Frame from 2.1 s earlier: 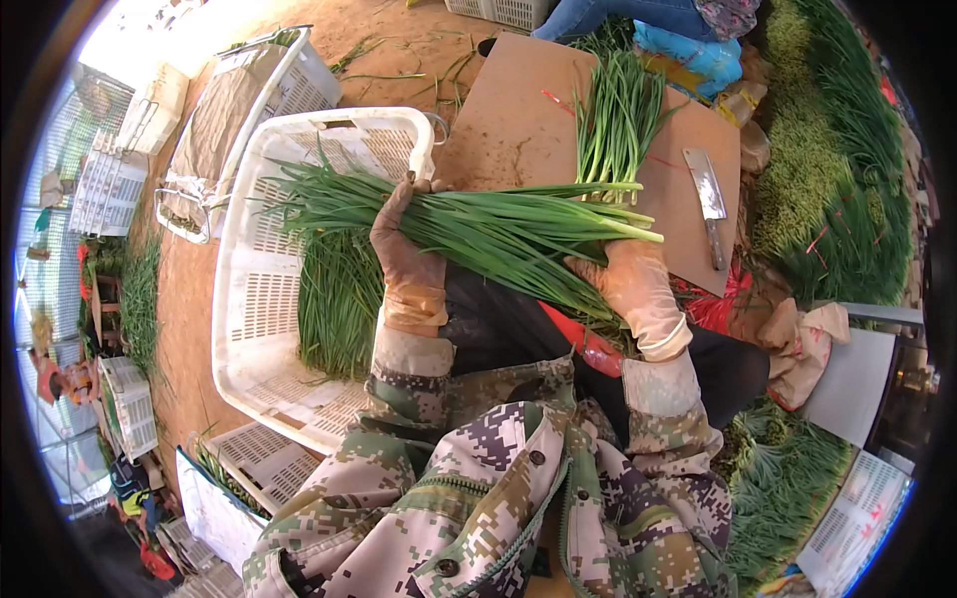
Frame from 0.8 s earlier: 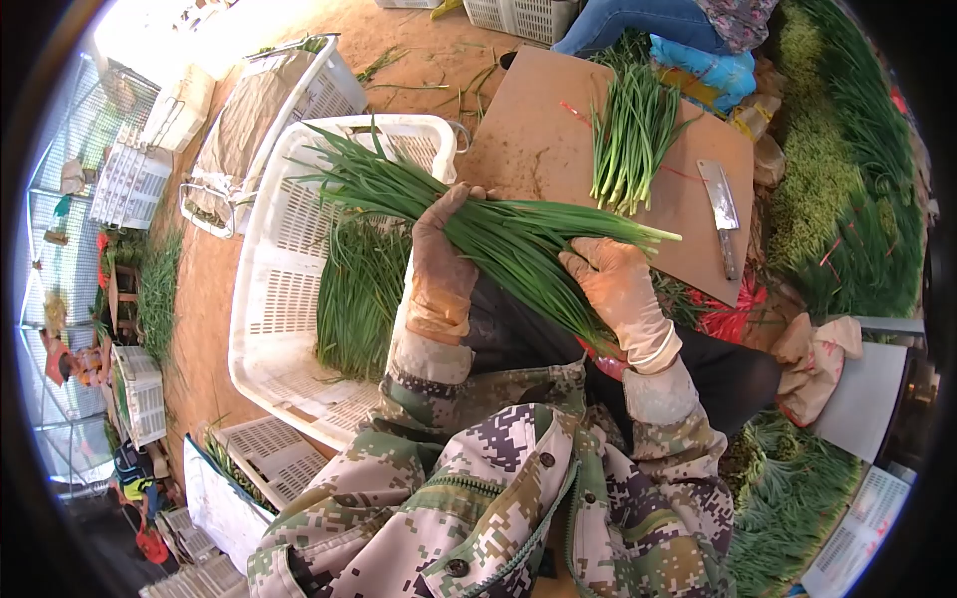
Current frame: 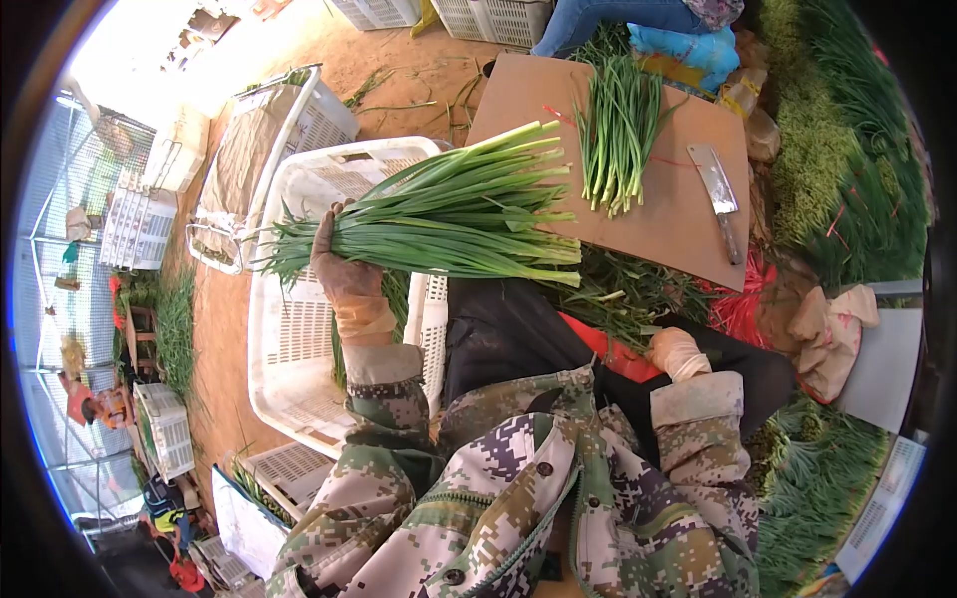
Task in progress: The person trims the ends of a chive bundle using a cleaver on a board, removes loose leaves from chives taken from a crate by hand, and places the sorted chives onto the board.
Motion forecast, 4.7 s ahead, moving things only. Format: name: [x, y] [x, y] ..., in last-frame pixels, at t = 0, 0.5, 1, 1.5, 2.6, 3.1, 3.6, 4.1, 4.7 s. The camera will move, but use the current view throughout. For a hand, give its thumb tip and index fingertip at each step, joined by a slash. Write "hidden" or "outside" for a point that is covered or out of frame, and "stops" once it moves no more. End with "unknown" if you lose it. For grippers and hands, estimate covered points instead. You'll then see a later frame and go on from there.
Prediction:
large bunch of green chives: [434, 221] [457, 237] [470, 236] [475, 241] [496, 247] [426, 235] [456, 218] [454, 234] [449, 258]
left hand: [329, 218]/[338, 206] [344, 221]/[354, 209] [364, 220]/[377, 211] [368, 218]/[381, 207] [400, 207]/[414, 205] [328, 234]/[335, 226] [343, 212]/[356, 202] [359, 214]/[374, 206] [369, 219]/[381, 206]
right hand: [650, 334]/[658, 332] [559, 259]/[561, 253] [631, 251]/[628, 248] [604, 241]/[599, 243] [641, 253]/[628, 241] [734, 275]/[726, 283] [648, 291]/[650, 272] [549, 264]/[550, 240] [569, 244]/[559, 262]

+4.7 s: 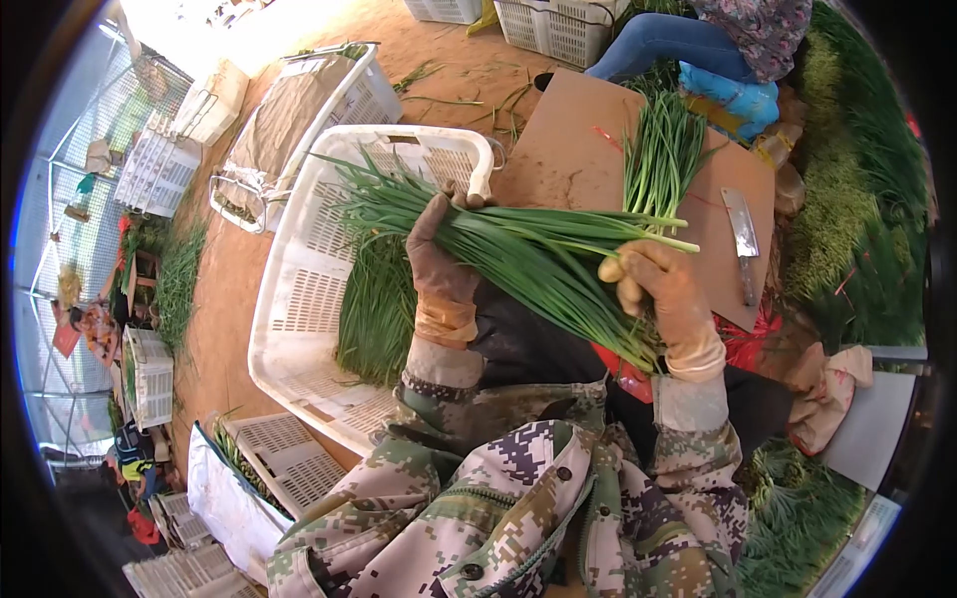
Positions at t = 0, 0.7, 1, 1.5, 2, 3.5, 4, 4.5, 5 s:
large bunch of green chives: [508, 251] [525, 250] [532, 253] [531, 257] [483, 230] [435, 152] [479, 162] [481, 237] [487, 245]
left hand: [436, 197]/[450, 187] [417, 204]/[434, 203] [423, 205]/[443, 206] [421, 204]/[444, 204] [362, 206]/[386, 198] [325, 167]/[350, 149] [356, 169]/[380, 149] [356, 170]/[366, 168] [356, 170]/[368, 170]
right hand: [628, 257]/[613, 273] [668, 318]/[672, 298] [649, 305]/[652, 287] [710, 293]/[706, 288] [672, 325]/[680, 312] [678, 354]/[681, 350] [588, 214]/[599, 184] [684, 250]/[668, 250] [686, 298]/[673, 292]

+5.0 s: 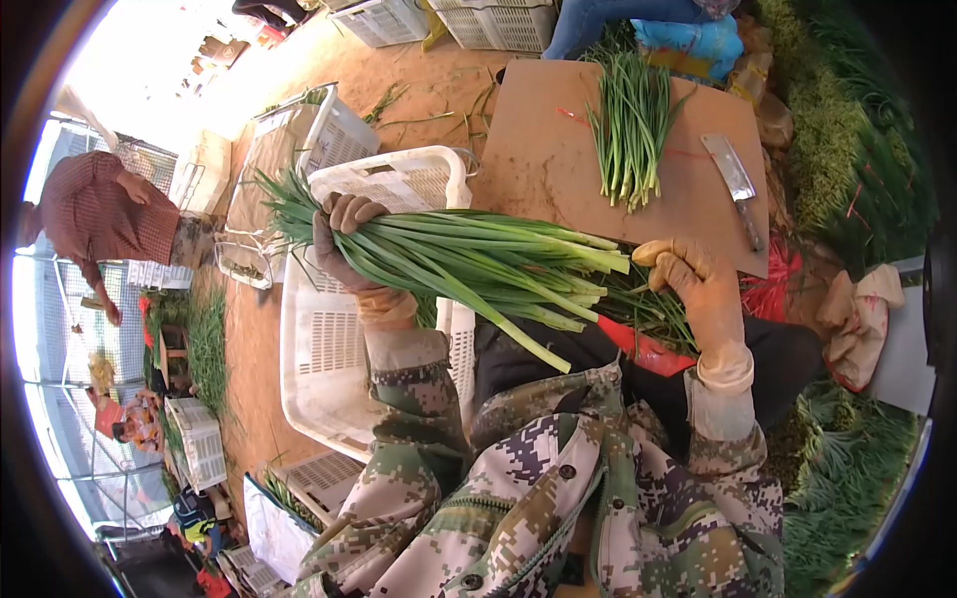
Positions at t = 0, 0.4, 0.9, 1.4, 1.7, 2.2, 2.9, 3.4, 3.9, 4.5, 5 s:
large bunch of green chives: [449, 254] [458, 252] [471, 251] [478, 255] [484, 250] [485, 260] [570, 167] [664, 148] [651, 178] [650, 189] [617, 202]
left hand: [312, 216]/[321, 214] [325, 209]/[334, 207] [347, 204]/[359, 202] [352, 202]/[362, 199] [357, 199]/[369, 195] [365, 202]/[375, 194] [601, 149]/[602, 147] [567, 279]/[590, 203] [620, 376]/[624, 309] [643, 351]/[644, 319] [625, 364]/[644, 320]
right hand: [659, 258]/[645, 256] [599, 285]/[591, 240] [589, 258]/[593, 244] [630, 299]/[633, 274] [600, 284]/[603, 257] [726, 299]/[721, 299] [564, 276]/[566, 235] [640, 231]/[614, 194] [611, 227]/[606, 201] [629, 211]/[625, 192] [661, 229]/[643, 189]

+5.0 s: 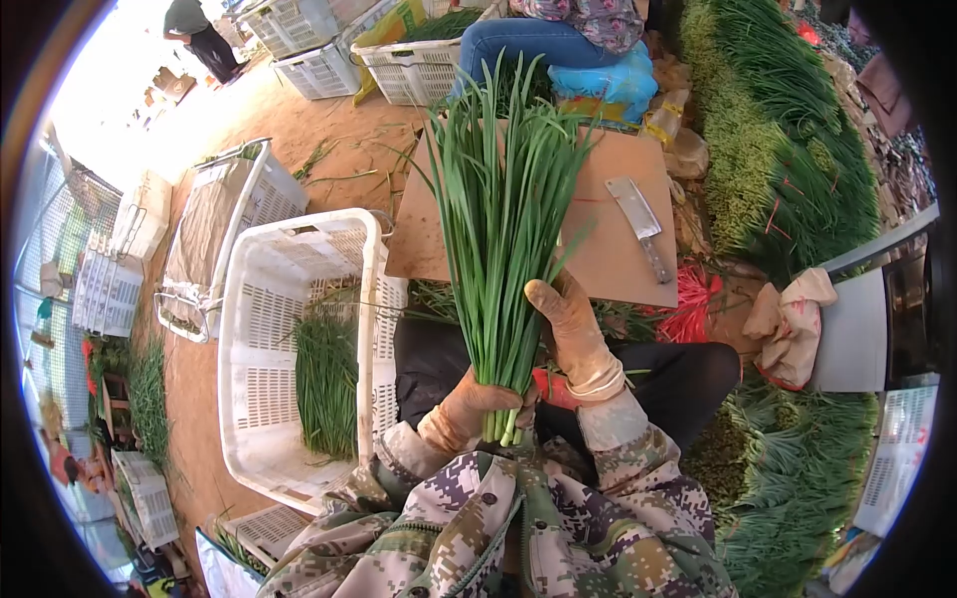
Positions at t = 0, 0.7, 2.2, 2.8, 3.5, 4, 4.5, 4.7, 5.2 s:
large bunch of green chives: [502, 262] [501, 265] [495, 252] [494, 254] [511, 217] [501, 212] [498, 210] [493, 209] [479, 200]
yellowed chive leaf: hidden hidden hidden hidden hidden [481, 178] [508, 173] [515, 180] [469, 236]
left hand: [518, 403]/[536, 363] [516, 408]/[541, 362] [503, 402]/[524, 355] [505, 402]/[526, 354] [482, 346]/[469, 313] [477, 335]/[461, 305] [480, 331]/[462, 306] [480, 328]/[462, 304] [473, 320]/[454, 296]
right hand: [533, 285]/[525, 248] [561, 224]/[567, 185] [675, 310]/[675, 312] [551, 222]/[557, 185] [669, 216]/[652, 227] [511, 188]/[501, 177] [484, 214]/[498, 222] [489, 217]/[494, 227] [471, 281]/[465, 284]

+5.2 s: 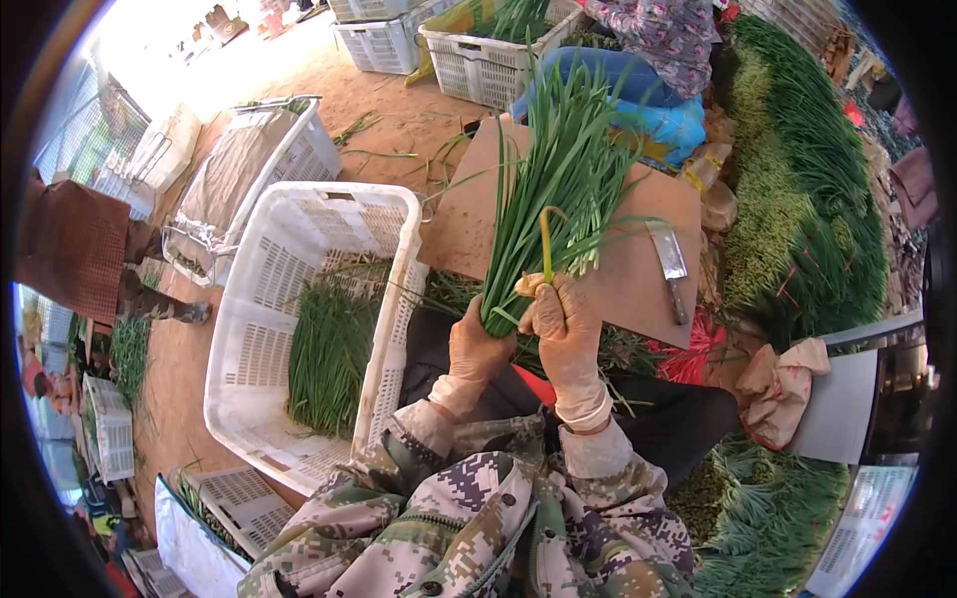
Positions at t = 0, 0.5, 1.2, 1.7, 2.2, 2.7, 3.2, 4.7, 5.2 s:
large bunch of green chives: [544, 209] [552, 215] [563, 198] [573, 221] [568, 225] [468, 206] [458, 216] [592, 183] [602, 198]
yellowed chive leaf: [546, 242] [455, 309] hidden hidden hidden hidden hidden hidden hidden
left hand: [514, 323]/[498, 296] [507, 325]/[486, 293] [489, 305]/[466, 267] [493, 316]/[473, 275] [491, 319]/[473, 280] [497, 325]/[490, 299] [484, 310]/[496, 289] [589, 215]/[557, 209] [588, 212]/[547, 210]
right hand: [540, 286]/[531, 288] [482, 339]/[488, 349] [568, 384]/[566, 363] [606, 221]/[620, 189] [579, 225]/[571, 231] [580, 365]/[582, 336] [577, 362]/[577, 344] [635, 267]/[639, 262] [641, 256]/[646, 253]

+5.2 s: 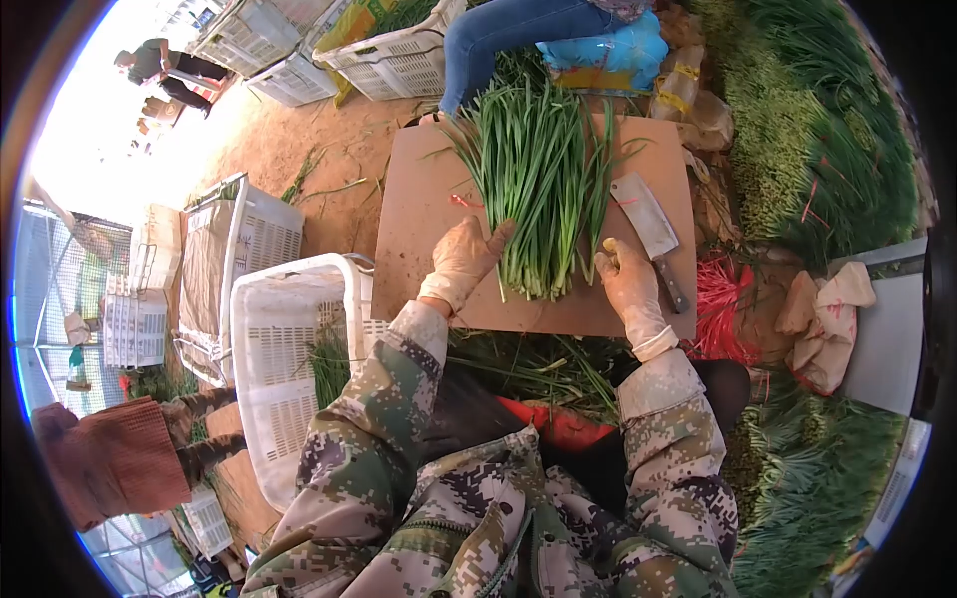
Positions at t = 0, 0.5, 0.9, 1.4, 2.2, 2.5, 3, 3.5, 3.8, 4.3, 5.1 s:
single chive stalk: hidden hidden hidden hidden [596, 209] [596, 209] [576, 240] hidden hidden hidden hidden
left hand: [512, 225]/[473, 231] [503, 212]/[484, 222] [499, 210]/[479, 230] [501, 206]/[485, 212] [476, 221]/[466, 228] [443, 287]/[444, 287] [451, 327]/[454, 320] [403, 384]/[404, 375] [349, 448]/[349, 446] [362, 462]/[363, 469] [375, 421]/[380, 428]
right hand: [599, 254]/[609, 243] [572, 232]/[590, 218] [573, 227]/[594, 213] [547, 205]/[561, 186] [619, 234]/[626, 239] [600, 274]/[614, 275] [609, 307]/[606, 317] [623, 400]/[630, 398] [416, 359]/[418, 354] [324, 381]/[328, 375] [330, 378]/[324, 372]

